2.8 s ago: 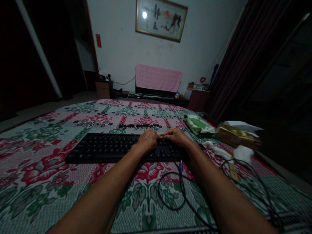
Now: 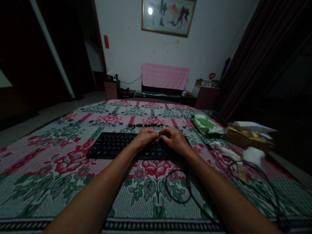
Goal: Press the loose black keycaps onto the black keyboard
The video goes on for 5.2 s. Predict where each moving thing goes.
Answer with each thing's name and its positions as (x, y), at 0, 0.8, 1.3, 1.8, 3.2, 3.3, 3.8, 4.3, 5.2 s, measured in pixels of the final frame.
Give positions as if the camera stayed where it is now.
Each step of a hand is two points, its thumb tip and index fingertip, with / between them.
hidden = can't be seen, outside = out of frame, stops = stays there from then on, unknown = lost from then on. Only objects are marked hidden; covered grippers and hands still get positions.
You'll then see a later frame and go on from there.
black keycap: (159, 135) (165, 135) stops
left hand: (159, 134)/(159, 137) (155, 134)/(158, 135) (164, 136)/(165, 136) (165, 136)/(165, 136) (164, 135)/(165, 136) (164, 135)/(165, 136) (164, 136)/(165, 136) (164, 135)/(165, 135) (162, 138)/(166, 137)
right hand: (163, 136)/(159, 132) (168, 136)/(165, 134) (168, 136)/(165, 135) stops

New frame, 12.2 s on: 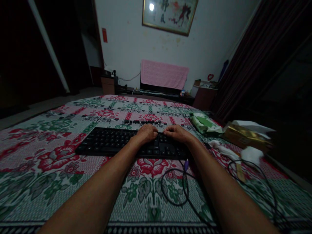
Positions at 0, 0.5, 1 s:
black keyboard: (141, 143) (140, 147) (138, 154)
left hand: (156, 133)/(159, 134) (156, 137)/(158, 138) (156, 139)/(157, 140)
right hand: (165, 134)/(164, 135) (167, 140)/(165, 141) (168, 141)/(166, 141)

